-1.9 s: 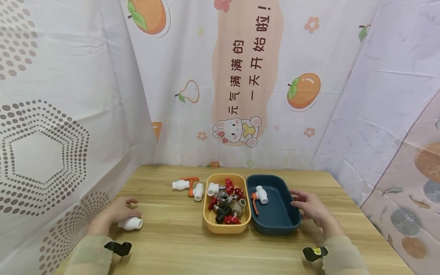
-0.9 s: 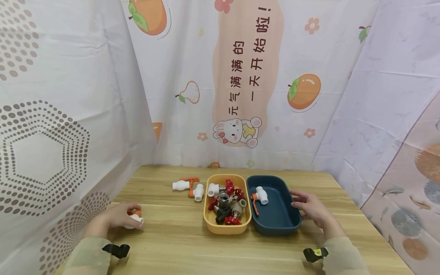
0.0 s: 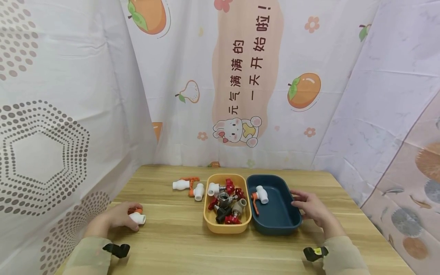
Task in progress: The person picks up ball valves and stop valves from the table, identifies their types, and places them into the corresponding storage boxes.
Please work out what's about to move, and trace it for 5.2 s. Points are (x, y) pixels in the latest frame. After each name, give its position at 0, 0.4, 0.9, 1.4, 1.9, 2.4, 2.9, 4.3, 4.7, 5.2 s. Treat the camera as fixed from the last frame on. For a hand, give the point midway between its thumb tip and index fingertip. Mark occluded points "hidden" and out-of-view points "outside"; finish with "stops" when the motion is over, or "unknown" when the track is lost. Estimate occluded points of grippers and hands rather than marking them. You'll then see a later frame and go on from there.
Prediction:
white ball valve with orange handle: (137, 217) (138, 215) (146, 207) (155, 200) (163, 195) (171, 191) (182, 186) (227, 182) (241, 182) (258, 188)
left hand: (136, 220) (137, 218) (146, 211) (155, 202) (163, 196) (171, 193) (184, 188) (229, 183) (243, 183) (261, 189)

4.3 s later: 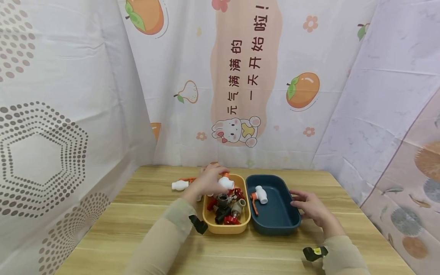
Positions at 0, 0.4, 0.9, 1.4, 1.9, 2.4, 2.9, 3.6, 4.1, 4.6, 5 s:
white ball valve with orange handle: (226, 182) (240, 183) (257, 188) (265, 195) (265, 211) (263, 216) stops
left hand: (228, 183) (242, 183) (260, 189) (267, 195) (270, 199) (267, 197) (264, 189) (248, 170) (228, 159) (208, 157) (196, 159)

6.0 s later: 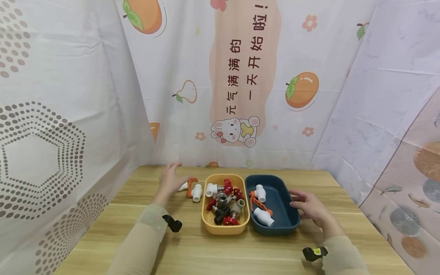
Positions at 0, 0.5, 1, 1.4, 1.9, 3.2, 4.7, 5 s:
white ball valve with orange handle: (184, 186) (184, 186) (182, 183) (183, 183) (182, 183) (181, 182) (182, 168) (184, 166)
left hand: (184, 170) (182, 175) (181, 179) (183, 181) (181, 183) (178, 185) (182, 169) (185, 167)

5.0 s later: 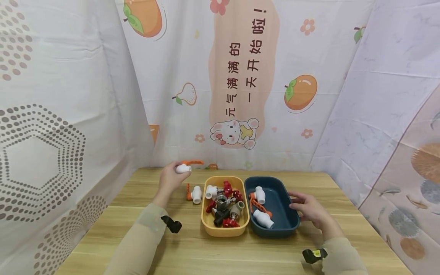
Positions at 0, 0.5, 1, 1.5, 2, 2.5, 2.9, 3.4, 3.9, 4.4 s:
white ball valve with orange handle: (184, 168) (187, 167) (200, 168) (215, 169) (229, 172) (243, 177) (255, 184) (266, 191) (270, 205) (276, 207)
left hand: (184, 168) (189, 168) (201, 170) (217, 171) (231, 174) (246, 179) (257, 186) (267, 194) stops

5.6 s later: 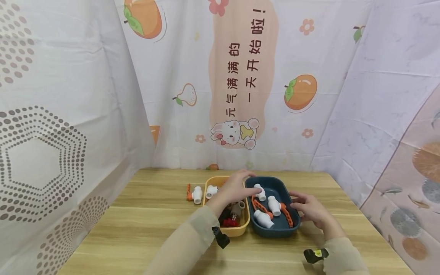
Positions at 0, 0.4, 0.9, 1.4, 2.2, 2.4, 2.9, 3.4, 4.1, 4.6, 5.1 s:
left hand: (259, 184) (249, 180) (232, 176) (216, 174) (200, 177) (198, 179) (195, 185) (194, 190) (196, 195) stops

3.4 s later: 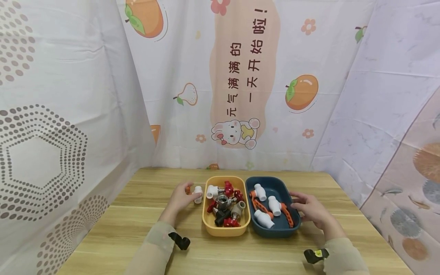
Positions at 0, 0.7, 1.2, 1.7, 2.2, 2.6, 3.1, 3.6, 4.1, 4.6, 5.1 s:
white ball valve with orange handle: (197, 194) (197, 193) (197, 193) (197, 193) (197, 194) (196, 194) (195, 189) (193, 184) (193, 181) (202, 178) (215, 176)
left hand: (195, 190) (197, 195) (197, 195) (197, 196) (197, 197) (196, 197) (194, 192) (192, 186) (193, 183) (203, 182) (216, 180)

